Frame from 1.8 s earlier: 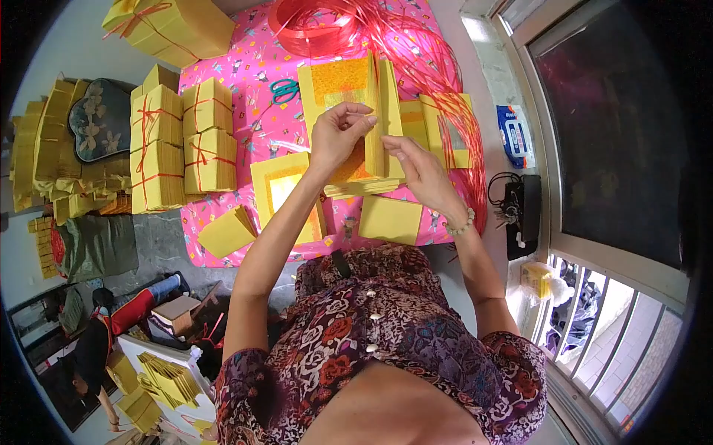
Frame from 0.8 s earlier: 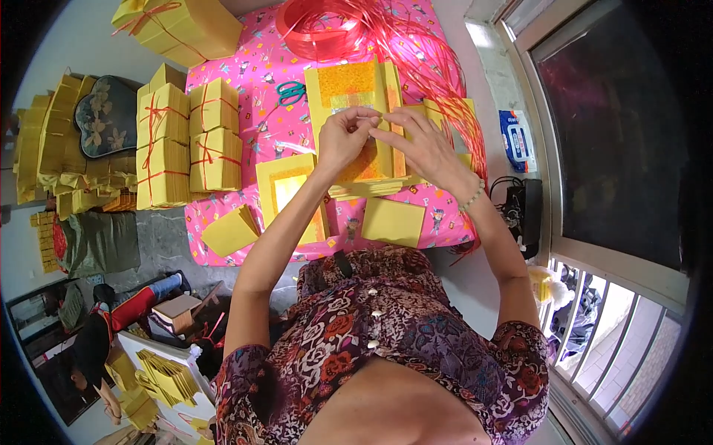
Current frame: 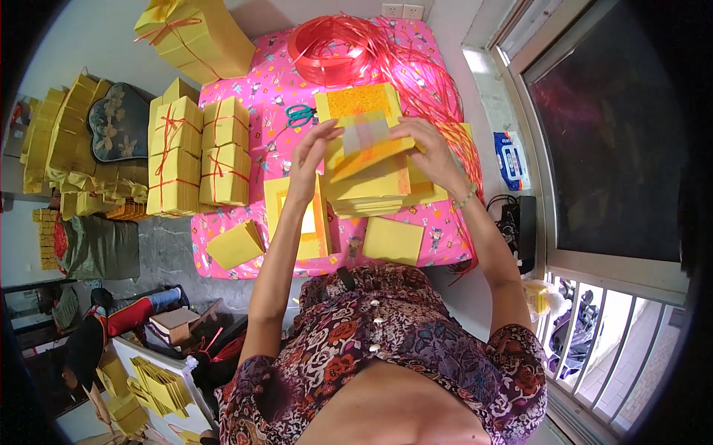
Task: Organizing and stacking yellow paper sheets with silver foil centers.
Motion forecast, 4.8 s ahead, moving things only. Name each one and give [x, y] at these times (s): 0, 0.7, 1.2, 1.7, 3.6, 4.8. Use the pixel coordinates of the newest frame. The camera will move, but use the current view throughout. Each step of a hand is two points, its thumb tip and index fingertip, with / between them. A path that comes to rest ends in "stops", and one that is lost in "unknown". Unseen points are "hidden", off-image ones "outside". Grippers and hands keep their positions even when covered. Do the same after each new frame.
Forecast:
batch of yellow foil paper sheets: [363, 131] [363, 88] [374, 112] [369, 149] [373, 155] [375, 152]
left hand: [325, 140]/[332, 120] [335, 100]/[330, 87] [303, 104]/[311, 95] [340, 161]/[325, 124] [396, 183]/[393, 179] [399, 184]/[396, 180]
right hand: [408, 147]/[397, 137] [402, 88]/[404, 75] [407, 110]/[408, 94] [421, 147]/[411, 131] [394, 207]/[409, 153] [398, 204]/[414, 151]

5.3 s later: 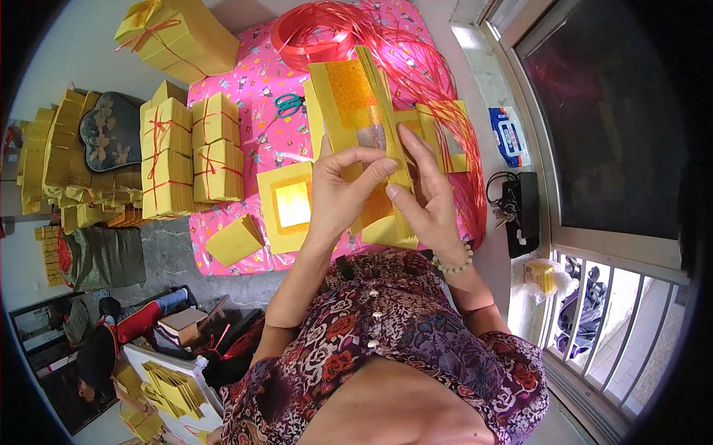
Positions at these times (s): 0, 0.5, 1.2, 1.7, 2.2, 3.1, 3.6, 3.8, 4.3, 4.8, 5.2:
right hand: [391, 188]/[405, 129] [392, 187]/[405, 129] [393, 183]/[405, 125] [394, 144]/[395, 112] [380, 178]/[387, 117] [378, 181]/[390, 118] [379, 182]/[391, 117] [380, 183]/[392, 119] [374, 186]/[390, 119] [365, 188]/[377, 130] [372, 183]/[378, 129]

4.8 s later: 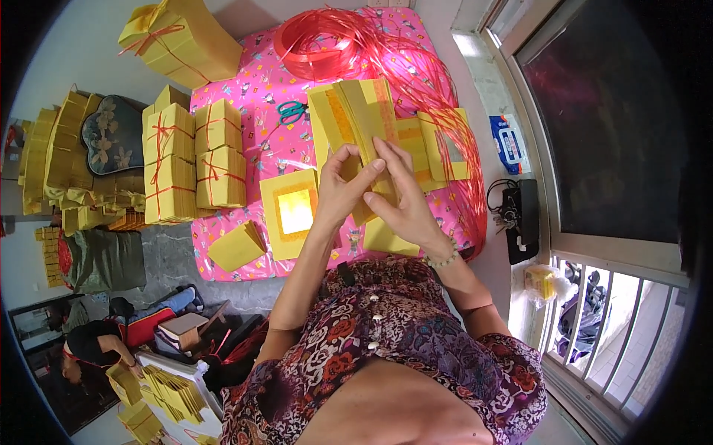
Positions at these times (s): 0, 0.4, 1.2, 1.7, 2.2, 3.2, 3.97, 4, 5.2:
batch of yellow foil paper sheets: [354, 142] [358, 147] [312, 164] [329, 160] [369, 148] [361, 86] [367, 151] [368, 151] [359, 127]
single yellow sheet with silver foil: hidden hidden [421, 119] [417, 160] [419, 159] [430, 153] stops
left hand: [381, 162]/[373, 158] [378, 164]/[373, 158] [285, 163]/[304, 137] [305, 152]/[321, 147] [342, 133]/[349, 127] [321, 99]/[320, 93] [343, 178]/[335, 162] [343, 176]/[334, 161] [334, 147]/[306, 103]
right hand: [368, 197]/[380, 139] [374, 192]/[381, 139] [459, 127]/[452, 115] [441, 156]/[438, 153] [402, 152]/[393, 113] [396, 86]/[390, 70] [400, 167]/[397, 154] [399, 165]/[396, 152] [396, 135]/[406, 128]

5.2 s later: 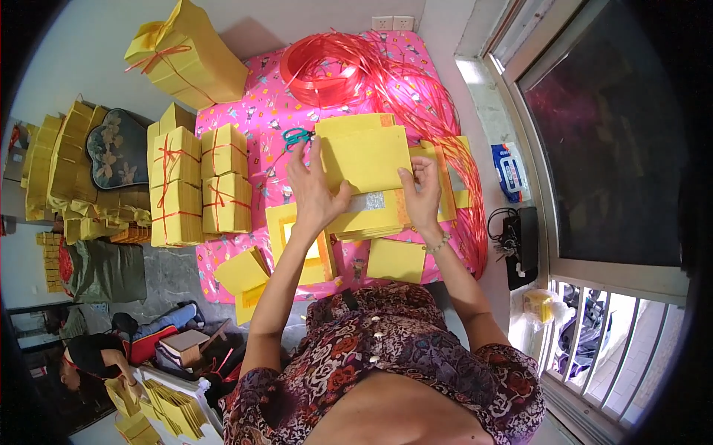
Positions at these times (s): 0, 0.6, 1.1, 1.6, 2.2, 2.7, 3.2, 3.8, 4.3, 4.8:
batch of yellow foil paper sheets: [365, 161] [373, 162] [375, 161] [380, 170] [379, 166] [398, 225] [412, 240] [414, 257] [416, 256] [404, 273]
left hand: [340, 181]/[314, 137] [368, 167]/[358, 143] [370, 173]/[358, 152] [372, 180]/[363, 163] [369, 176]/[361, 161] [394, 231]/[389, 205] [407, 243]/[407, 220] [409, 258]/[410, 241] [408, 258]/[408, 240] [405, 275]/[410, 258]
right hand: [401, 169]/[411, 162] [402, 150]/[407, 131] [387, 167]/[391, 144] [388, 175]/[392, 154] [390, 169]/[390, 150] [428, 200]/[419, 201] [449, 220]/[440, 225] [427, 275]/[416, 275] [412, 296]/[404, 293] [433, 277]/[426, 272]

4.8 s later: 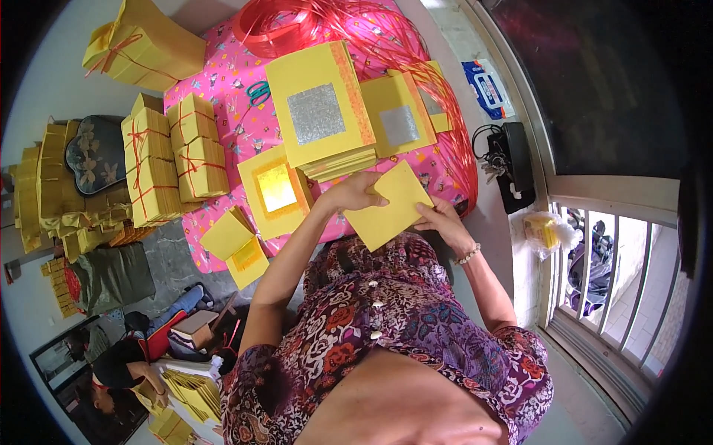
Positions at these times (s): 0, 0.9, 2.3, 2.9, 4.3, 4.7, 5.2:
batch of yellow foil paper sheets: [388, 206] [377, 194] [385, 189] stops
tall stack of yellow sheets with silver foil: [319, 109] [319, 109] [319, 109] [330, 109] [323, 139] stops
left hand: [387, 206]/[391, 189] [362, 204]/[346, 188] [308, 149]/[280, 122] [300, 135]/[320, 134] [345, 203]/[306, 152] [340, 196]/[318, 153] [336, 195]/[320, 156]
right hand: [419, 205]/[412, 202] [400, 205]/[413, 199] [357, 127]/[364, 89] [369, 112]/[356, 120] [347, 72]/[345, 58] [350, 75]/[349, 65] [345, 72]/[348, 65]

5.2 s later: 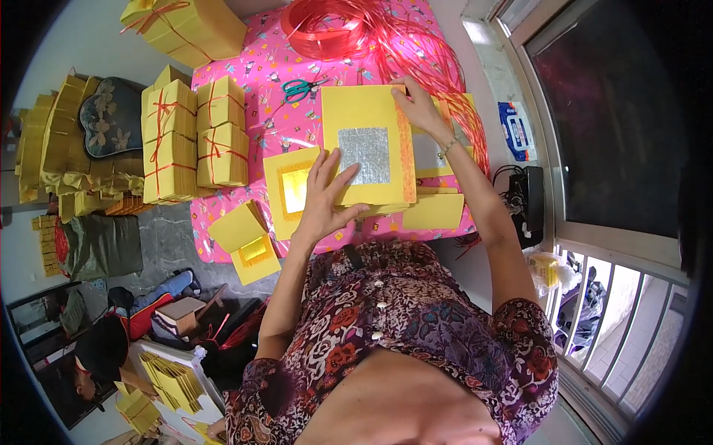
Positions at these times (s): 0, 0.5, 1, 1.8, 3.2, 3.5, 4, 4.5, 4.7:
left hand: [366, 208]/[358, 167] [365, 208]/[367, 183] [362, 197]/[361, 188] [362, 194]/[360, 186] [357, 185]/[352, 185] [352, 176]/[347, 166] [360, 189]/[360, 182] [351, 176]/[343, 171] [351, 176]/[344, 172]
right hand: [392, 90]/[394, 83] [392, 91]/[390, 85] [400, 143]/[398, 137] [402, 176]/[409, 185] [414, 198]/[426, 183] [413, 200]/[418, 191] [398, 163]/[405, 159] [411, 198]/[419, 185] [405, 186]/[411, 180]

